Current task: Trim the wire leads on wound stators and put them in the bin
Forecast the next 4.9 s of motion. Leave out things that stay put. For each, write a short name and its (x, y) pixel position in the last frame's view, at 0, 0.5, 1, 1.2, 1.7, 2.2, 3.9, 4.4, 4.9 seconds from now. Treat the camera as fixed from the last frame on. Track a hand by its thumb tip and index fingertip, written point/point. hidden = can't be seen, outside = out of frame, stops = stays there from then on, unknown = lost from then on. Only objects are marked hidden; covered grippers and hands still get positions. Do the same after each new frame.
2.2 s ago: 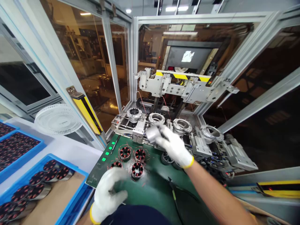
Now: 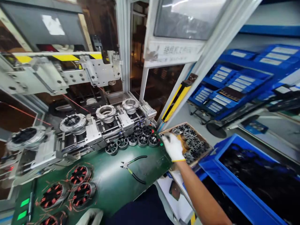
steel stator core: hidden hidden (131, 180) (114, 196) (117, 185) (100, 196) (67, 205) (71, 217) (90, 208)
black plastic insulator cap: hidden hidden hidden hidden hidden (169, 168) (66, 216) hidden hidden
right hand: (162, 139)/(163, 136) (170, 134)/(172, 134) (154, 191)/(148, 179) (171, 179)/(166, 172) unknown

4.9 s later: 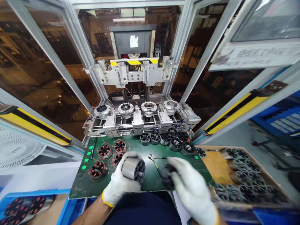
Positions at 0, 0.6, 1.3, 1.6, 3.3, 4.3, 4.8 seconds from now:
steel stator core: (133, 169) (117, 173) (116, 169) (114, 166) (121, 160) (148, 100) (148, 103)
black plastic insulator cap: (169, 175) (127, 175) (124, 171) (122, 166) hidden hidden hidden
left hand: (138, 188)/(134, 155) (123, 191)/(119, 161) (120, 183)/(119, 158) (121, 173)/(119, 156) (111, 162)/(109, 151) (119, 178)/(119, 176) (120, 176)/(119, 174)
right hand: (180, 173)/(175, 161) (135, 169)/(124, 160) (132, 165)/(124, 156) (128, 165)/(119, 154) (125, 160)/(119, 155) (150, 102)/(148, 101) (151, 106)/(148, 104)

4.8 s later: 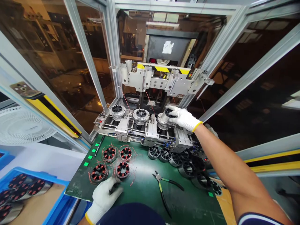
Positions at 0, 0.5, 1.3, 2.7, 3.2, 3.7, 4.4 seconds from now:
steel stator core: hidden hidden hidden (142, 185) (141, 186) (155, 191) (123, 181)
black plastic insulator cap: hidden hidden hidden hidden hidden outside (135, 187)
left hand: (119, 187)/(118, 183) (119, 187)/(118, 182) (133, 200)/(133, 194) (139, 171)/(147, 176) (139, 173)/(147, 177) (148, 182)/(153, 169) (130, 205)/(126, 161)
right hand: (170, 119)/(167, 117) (165, 133)/(163, 116) (240, 215)/(237, 204) unknown

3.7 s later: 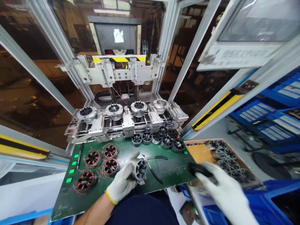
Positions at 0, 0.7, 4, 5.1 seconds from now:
steel stator core: (140, 169) (107, 174) (114, 187) (106, 183)
black plastic insulator cap: (199, 171) (117, 173) hidden hidden
left hand: (131, 165)/(136, 153) (117, 190)/(106, 157) (124, 202)/(118, 173) (99, 172)/(109, 163)
right hand: (189, 171)/(188, 164) (126, 181)/(119, 176) unknown

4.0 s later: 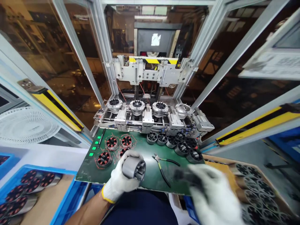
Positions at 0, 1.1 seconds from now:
steel stator core: (133, 168) (127, 162)
left hand: (139, 183)/(137, 158) (123, 152)/(129, 148)

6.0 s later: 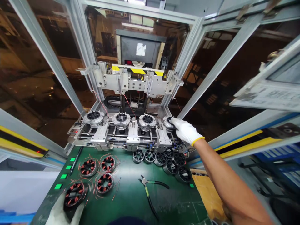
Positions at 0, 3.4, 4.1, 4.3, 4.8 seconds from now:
copper-wound stator: (105, 183) (105, 183) (104, 189) (110, 199) (111, 196)
left hand: (79, 202)/(67, 189) (76, 218)/(70, 213) (106, 213)/(102, 203) outside/(108, 216) (112, 221)/(110, 213)
right hand: (179, 130)/(169, 121) (189, 184)/(193, 182) (186, 190)/(191, 190) (187, 191)/(192, 191) (189, 193)/(193, 192)

